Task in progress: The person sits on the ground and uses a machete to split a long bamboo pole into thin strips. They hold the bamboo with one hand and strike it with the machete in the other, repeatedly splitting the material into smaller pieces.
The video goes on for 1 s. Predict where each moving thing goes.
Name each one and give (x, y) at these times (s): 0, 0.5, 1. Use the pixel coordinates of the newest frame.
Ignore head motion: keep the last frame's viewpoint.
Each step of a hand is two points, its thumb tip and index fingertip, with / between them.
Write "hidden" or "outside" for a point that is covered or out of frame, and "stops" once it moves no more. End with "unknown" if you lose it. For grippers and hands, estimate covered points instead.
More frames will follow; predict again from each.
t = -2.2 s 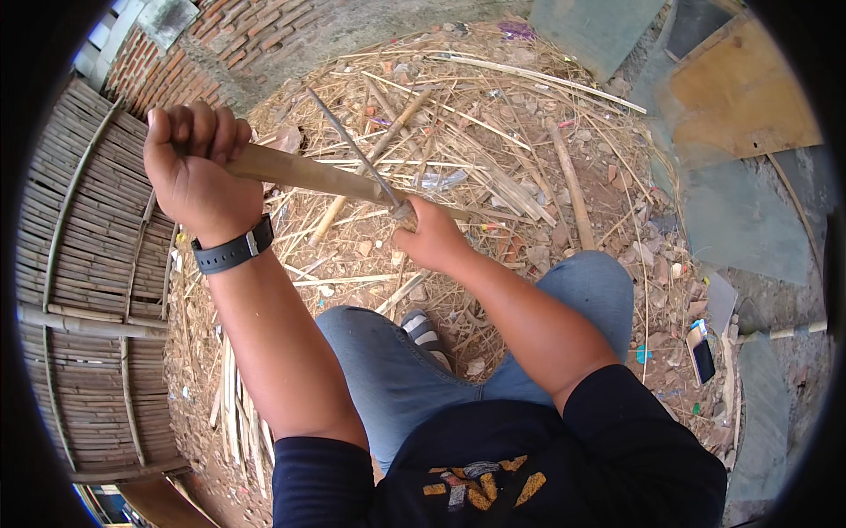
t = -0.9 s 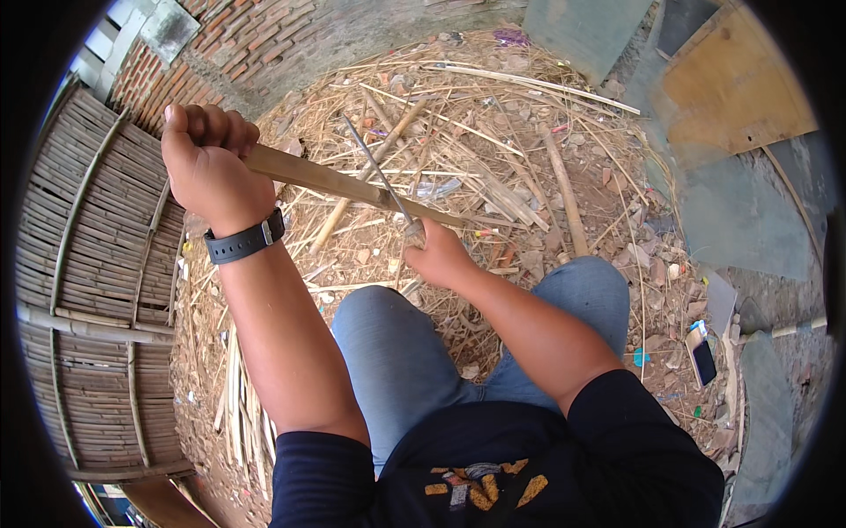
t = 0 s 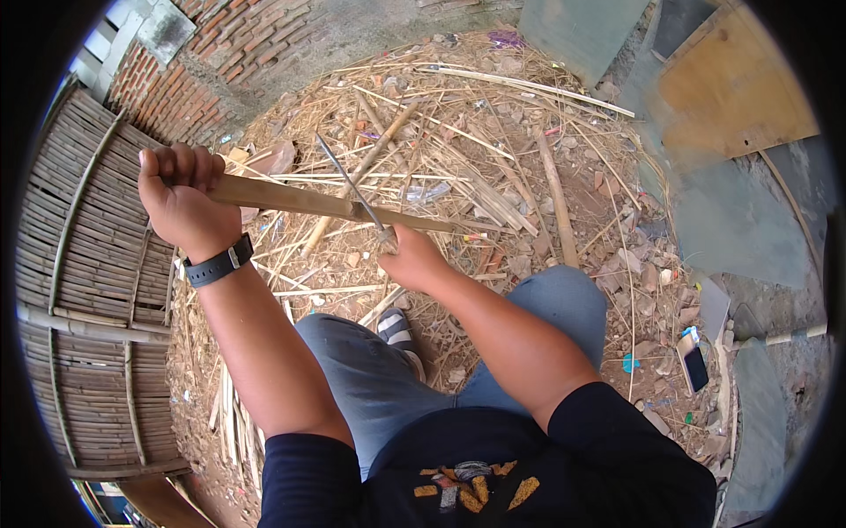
split bamboo strip: (333, 206) (295, 217) (283, 227)
left hand: (147, 149)/(168, 169) (142, 180)/(162, 196) (139, 205)/(155, 219)

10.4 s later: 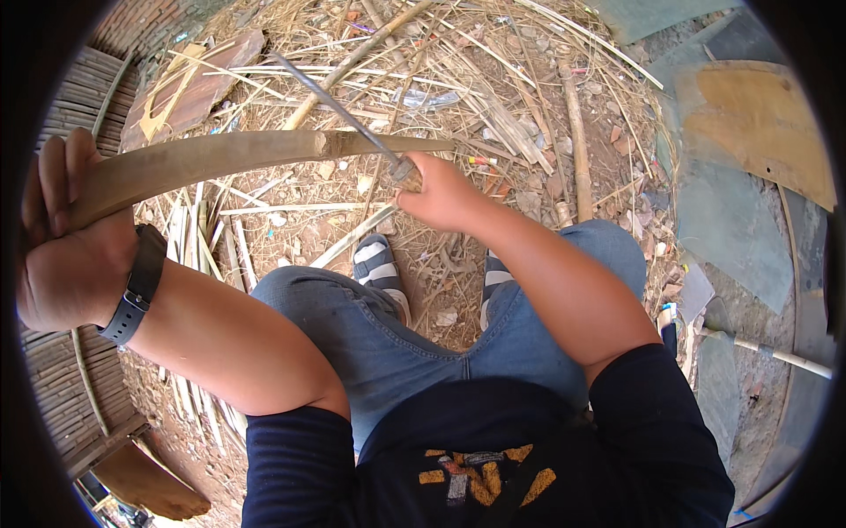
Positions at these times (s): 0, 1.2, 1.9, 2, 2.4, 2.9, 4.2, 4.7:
split bamboo strip: (284, 147) (270, 160) (241, 122) (242, 118) (259, 91) (278, 75) (301, 41) (295, 38)
machete with wooden handle: (360, 128) (417, 109) (398, 79) (395, 75) (419, 58) (392, 73) (408, 64) (429, 60)
right hand: (403, 199)/(410, 179) (452, 147)/(470, 121) (439, 152)/(441, 141) (441, 149)/(444, 136) (437, 143)/(440, 134) (430, 158)/(431, 147) (433, 146)/(437, 140) (435, 137)/(441, 133)

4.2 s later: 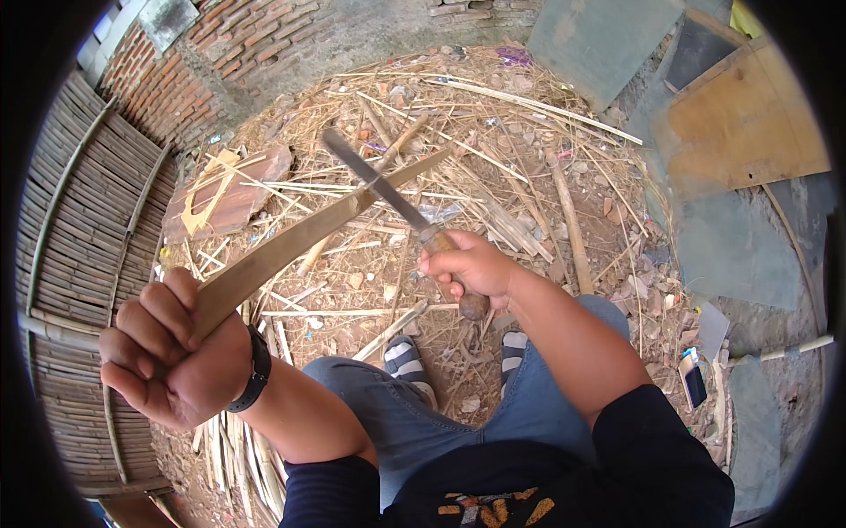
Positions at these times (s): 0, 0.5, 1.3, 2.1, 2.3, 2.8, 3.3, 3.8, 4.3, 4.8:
split bamboo strip: (324, 222) (320, 219) (329, 228) (319, 241) (313, 237) (330, 245) (335, 263) (285, 263) (326, 244) (305, 304)
machete with wooden handle: (399, 203) (415, 196) (425, 189) (434, 169) (442, 159) (465, 122) (433, 140) (472, 142) (458, 159) (453, 157)
left hand: (106, 378)/(148, 382) (105, 386)/(149, 388) (100, 418)/(141, 410) (92, 451)/(121, 454) (94, 451)/(122, 456) (89, 476)/(118, 484) unknown
right hand: (425, 265)/(429, 258) (427, 256)/(432, 252) (434, 253)/(437, 246) (474, 229)/(483, 215) (457, 226)/(469, 218) (449, 198)/(453, 195) (469, 209)/(481, 183) (491, 199)/(507, 191) (476, 212)/(492, 205) (472, 211)/(486, 204)

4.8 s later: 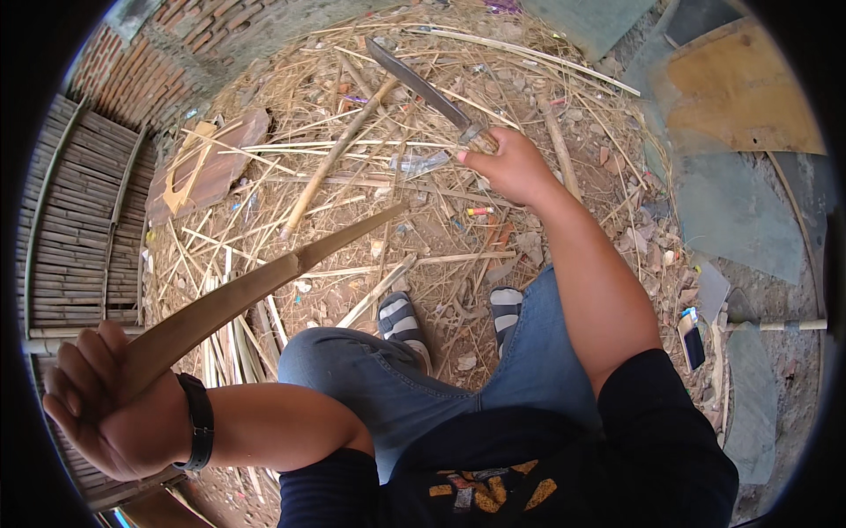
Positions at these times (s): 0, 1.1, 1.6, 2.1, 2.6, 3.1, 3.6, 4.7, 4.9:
split bamboo strip: (275, 273) (219, 246) (231, 259) (239, 261) (239, 263) (238, 265) stops
machete with wooden handle: (436, 100) (281, 220) (272, 250) (292, 245) (324, 237) (342, 236) (362, 235) (376, 239) (347, 247)
left hand: (58, 396)/(85, 410) (44, 277)/(67, 290) (58, 313)/(79, 325) (61, 322)/(84, 339) (61, 326)/(84, 343) (65, 323)/(85, 339) (66, 334)/(88, 351) stops
right hand: (460, 157)/(476, 149) (338, 278)/(344, 250) (338, 296)/(339, 275) (343, 289)/(343, 268) (358, 280)/(360, 265) (372, 278)/(377, 263) (390, 276)/(393, 263) (403, 280)/(406, 266) (398, 280)/(397, 264)

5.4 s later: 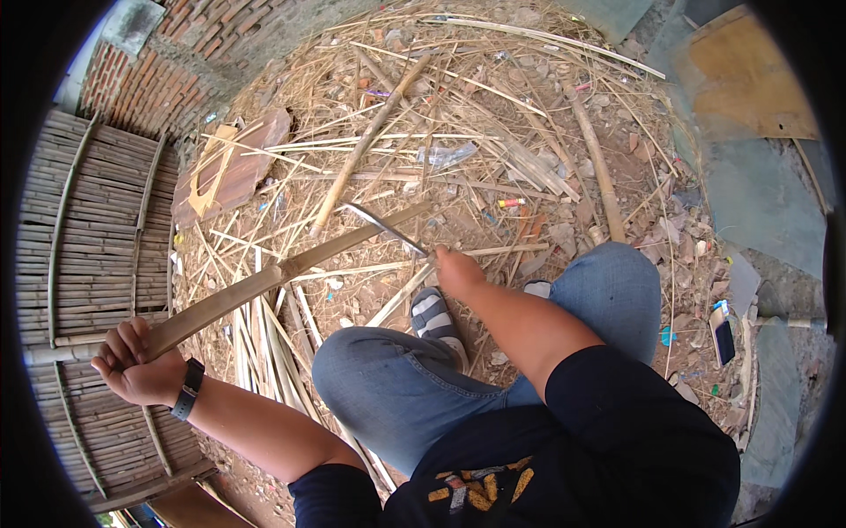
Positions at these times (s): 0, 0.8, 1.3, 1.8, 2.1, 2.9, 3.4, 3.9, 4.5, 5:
split bamboo strip: (271, 276) (272, 278) (276, 277) (268, 313) (220, 354) (226, 442) (248, 403) (356, 274) (305, 257) (275, 279)
machete with wooden handle: (400, 238) (437, 236) (435, 236) (432, 224) (404, 189) (532, 92) (463, 80) (436, 112) (361, 212) (390, 232)
left hand: (94, 354)/(117, 364) (91, 354)/(117, 368) (92, 372)/(116, 369) (121, 490)/(139, 481) unknown
right hand: (443, 271)/(446, 258) (456, 275)/(459, 260) (452, 271)/(455, 258) (455, 265)/(461, 251) (424, 242)/(433, 230) (535, 150)/(542, 142) (490, 164)/(495, 136) (480, 184)/(481, 161) (422, 271)/(429, 249) (426, 294)/(431, 269)

